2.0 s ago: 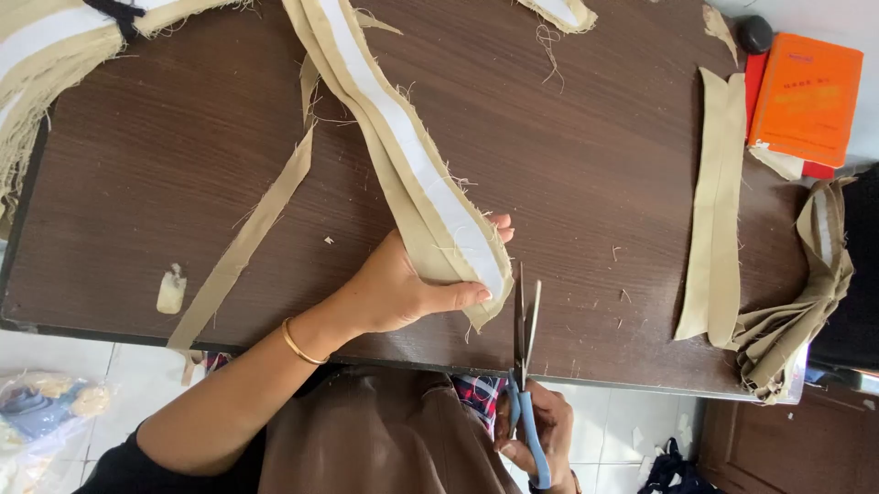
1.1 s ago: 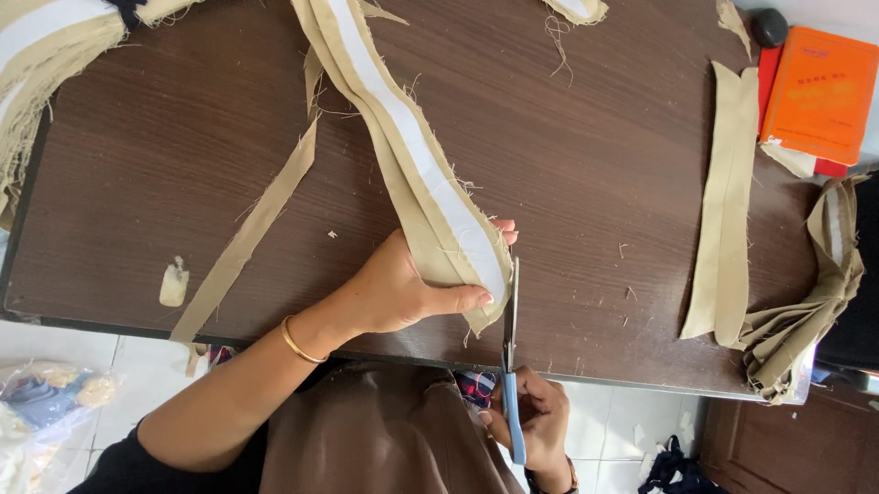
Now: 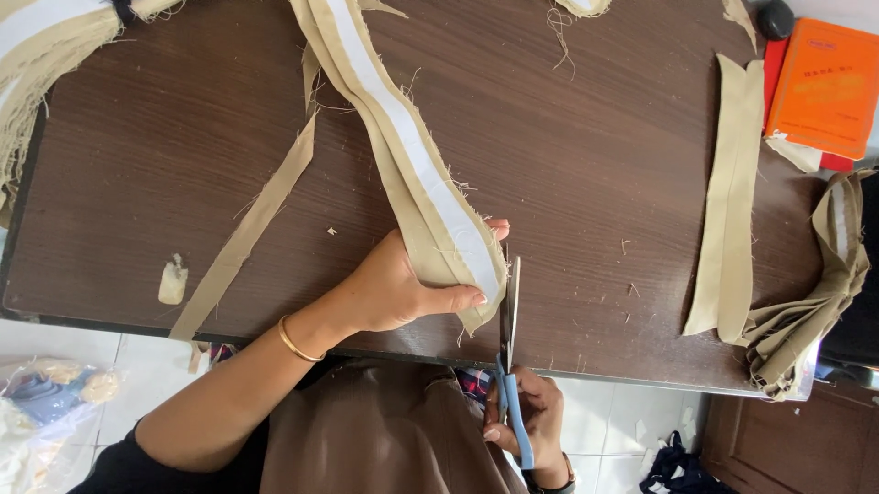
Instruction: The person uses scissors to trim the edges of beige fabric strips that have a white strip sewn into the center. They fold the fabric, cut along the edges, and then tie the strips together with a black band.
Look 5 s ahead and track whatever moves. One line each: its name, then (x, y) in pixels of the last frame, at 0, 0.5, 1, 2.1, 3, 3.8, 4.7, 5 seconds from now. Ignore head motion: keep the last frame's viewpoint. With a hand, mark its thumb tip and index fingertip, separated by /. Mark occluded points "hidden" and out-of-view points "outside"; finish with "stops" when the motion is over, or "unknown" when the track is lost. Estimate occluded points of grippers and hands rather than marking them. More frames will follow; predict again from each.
blue-handled scissors: (507, 362) (515, 381) (499, 366) (507, 371) (543, 377) (544, 335) (465, 395) (524, 378)
beige fabric collar with white strip: (400, 137) (398, 130) (406, 135) (408, 141) (391, 133) (430, 177) (455, 207) (453, 213)
left hand: (480, 299)/(498, 232) (454, 308)/(494, 244) (447, 324)/(489, 254) (446, 321)/(488, 249) (446, 317)/(475, 229) (453, 165)/(461, 139) (485, 51)/(469, 22) (489, 79)/(475, 21)
right hand: (483, 432)/(492, 405) (547, 467)/(507, 379) (536, 453)/(507, 407) (531, 449)/(519, 413) (591, 467)/(528, 412) (477, 394)/(505, 377) (433, 422)/(456, 410) (475, 436)/(519, 375)

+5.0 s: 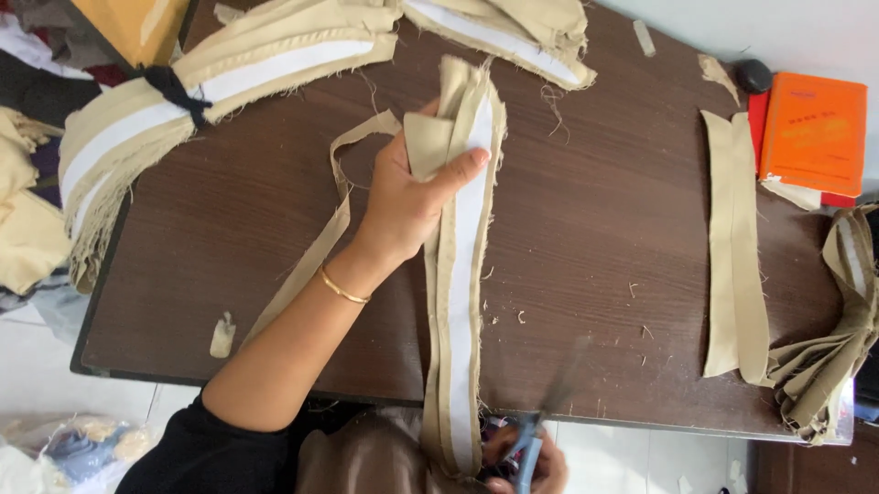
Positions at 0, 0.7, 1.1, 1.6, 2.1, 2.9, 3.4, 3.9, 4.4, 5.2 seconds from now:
blue-handled scissors: (538, 423) (515, 236) (512, 241) (512, 243) (522, 256) (562, 274) (581, 277) (591, 286) (593, 290) (617, 298)
beige fabric collar with white strip: (459, 268) (455, 267) (458, 263) (449, 272) (433, 278) (450, 253) stops
left hand: (483, 158)/(469, 112) (480, 169)/(434, 221) (487, 184)/(438, 229) (491, 191)/(465, 230) (491, 191)/(464, 230) (513, 234)/(520, 185) (512, 242)/(529, 182) (511, 244)/(532, 174) (510, 250)/(535, 182) (512, 254)/(538, 169)
right hand: (493, 484)/(534, 420) (485, 334)/(508, 280) (492, 341)/(504, 280) (486, 335)/(499, 301) (485, 315)/(508, 311) (555, 366)/(549, 326) (565, 349)/(582, 326) (572, 341)/(597, 333) (577, 339)/(610, 349) (630, 373)/(620, 347)

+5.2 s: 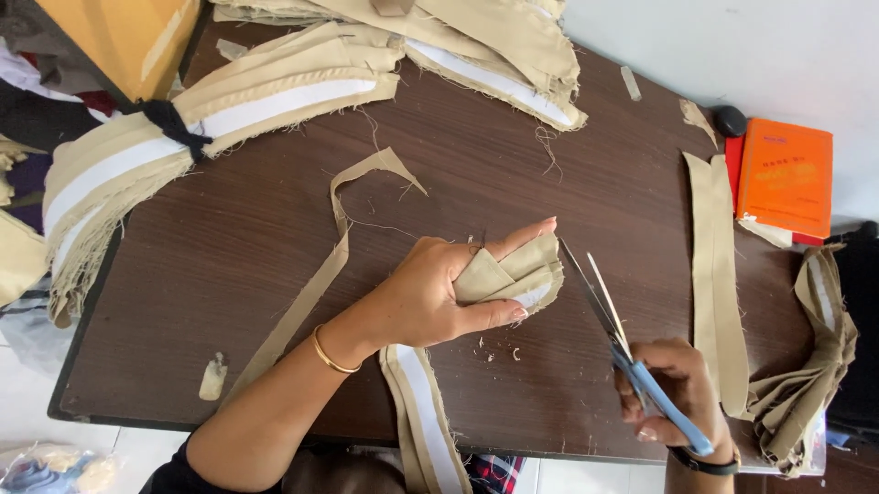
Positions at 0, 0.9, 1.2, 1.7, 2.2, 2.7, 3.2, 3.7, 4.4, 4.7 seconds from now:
blue-handled scissors: (622, 351) (597, 335) (599, 335) (597, 337) (626, 297) (646, 283) (658, 290) stops
beige fabric collar with white strip: (464, 302) (471, 316) (469, 315) (470, 316) (426, 332) (469, 327) (544, 375) (680, 418) (684, 416) (714, 409)
left hand: (524, 311)/(550, 228) (527, 329)/(547, 276) (528, 327)/(555, 253) (526, 327)/(552, 257) (481, 224)/(472, 264) (473, 205)/(513, 192) (544, 315)/(564, 276) (676, 401)/(652, 332) (714, 386)/(689, 348) (733, 370)/(717, 339)
right hand: (640, 435)/(625, 400) (614, 421)/(602, 388) (610, 421)/(601, 387) (586, 404)/(609, 394) (606, 346)/(634, 338) (642, 318)/(661, 319) (603, 284)/(646, 245) (677, 384)/(691, 399) (679, 377)/(684, 380) (726, 358)/(719, 359)

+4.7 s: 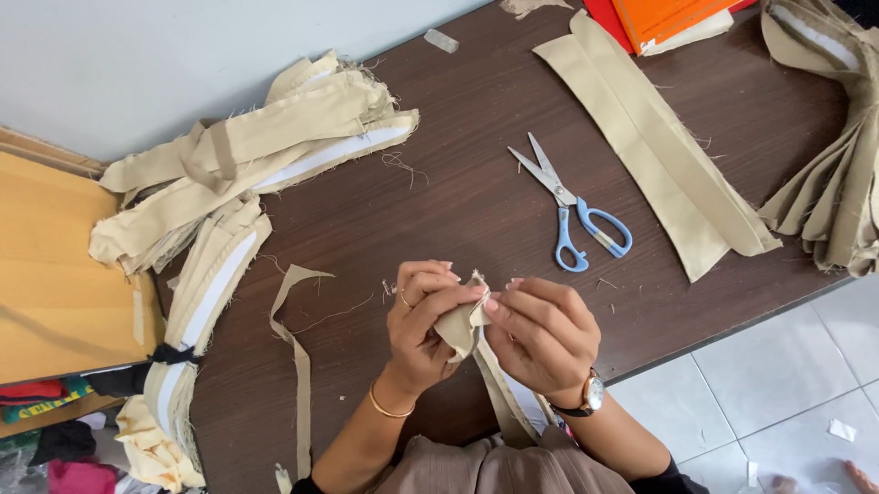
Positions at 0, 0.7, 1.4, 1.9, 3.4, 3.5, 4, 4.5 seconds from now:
beige fabric collar with white strip: (488, 357) (418, 390) (421, 396) (428, 406) (441, 377) (439, 377) (435, 376) (416, 389)
left hand: (474, 323)/(480, 292) (357, 301)/(393, 315) (395, 323)/(407, 331) (400, 333)/(415, 364) (399, 310)/(407, 339) (393, 303)/(405, 335) (406, 313)/(397, 337) (399, 322)/(393, 336)
right hand: (493, 304)/(486, 308) (443, 323)/(425, 319) (414, 356)/(430, 300) (444, 325)/(441, 340) (454, 295)/(453, 283) (458, 289)/(459, 278) (447, 284)/(455, 274) (411, 315)/(406, 306)

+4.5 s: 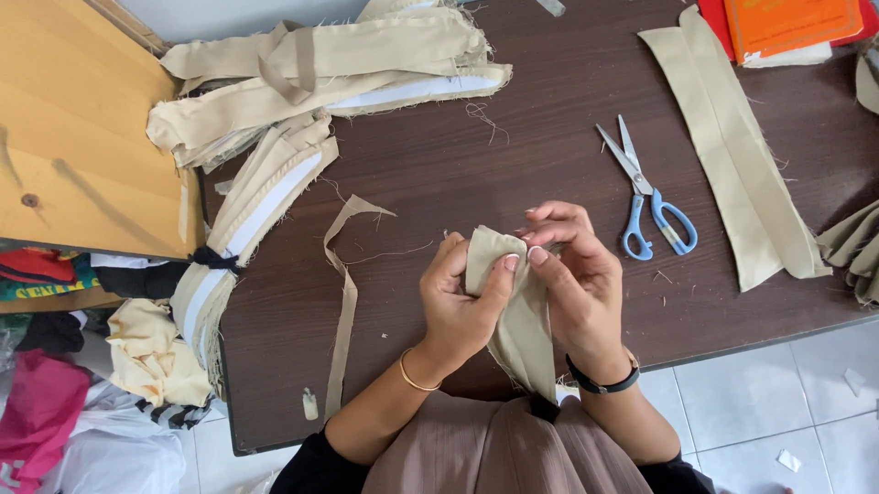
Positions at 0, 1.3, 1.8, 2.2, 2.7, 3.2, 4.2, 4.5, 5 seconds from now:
beige fabric collar with white strip: (519, 327) (522, 342) (513, 349) (541, 346) (523, 353) (520, 353) (518, 352) (513, 302) (523, 251)
left hand: (512, 259)/(498, 273) (508, 286)/(501, 292) (507, 286)/(496, 284) (551, 324)/(559, 345) (541, 290)/(545, 277) (535, 284)/(538, 298) (515, 275)/(544, 270) (424, 287)/(430, 254) (329, 332)/(295, 304)
right hand: (532, 253)/(523, 245) (535, 273)/(533, 274) (529, 304)/(522, 324) (547, 296)/(562, 295) (551, 293)/(557, 295) (553, 288)/(547, 293) (543, 291)/(545, 286) (560, 206)/(544, 200) (568, 163)/(560, 161)

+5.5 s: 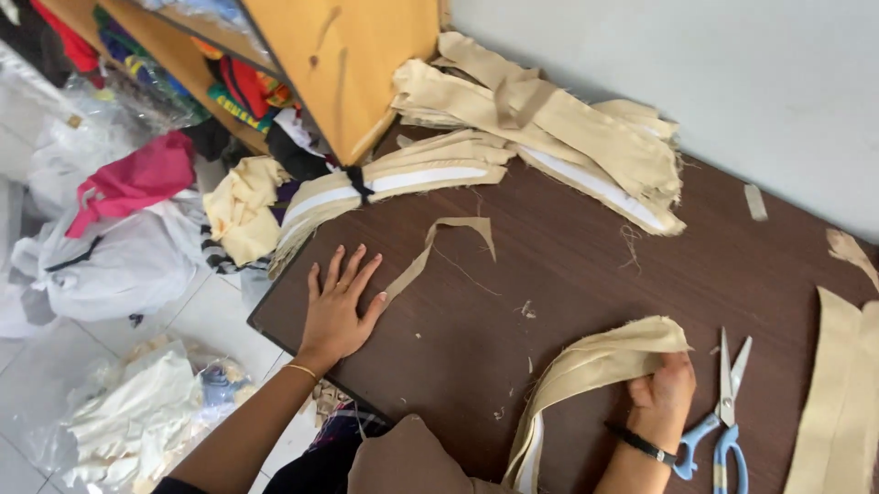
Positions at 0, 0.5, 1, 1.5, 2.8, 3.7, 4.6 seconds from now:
beige fabric collar with white strip: (570, 373) (580, 357) (585, 407) (558, 378) (367, 239) (523, 329) (498, 351)
plain beige fabric collar: (841, 398) (841, 398) (841, 398) (841, 398) (841, 398) (842, 463) (517, 343)
left hand: (384, 295)/(380, 257) (383, 294)/(380, 258) (436, 352)/(431, 316) (512, 413)/(523, 401) (387, 295)/(382, 275) (504, 354)/(516, 316) (456, 357)/(445, 296)
right hand: (656, 333)/(662, 324) (657, 336)/(667, 318) (661, 362)/(655, 337) (678, 344)/(669, 334) (625, 324)/(624, 319) (791, 473)/outside (476, 384)/(501, 404)

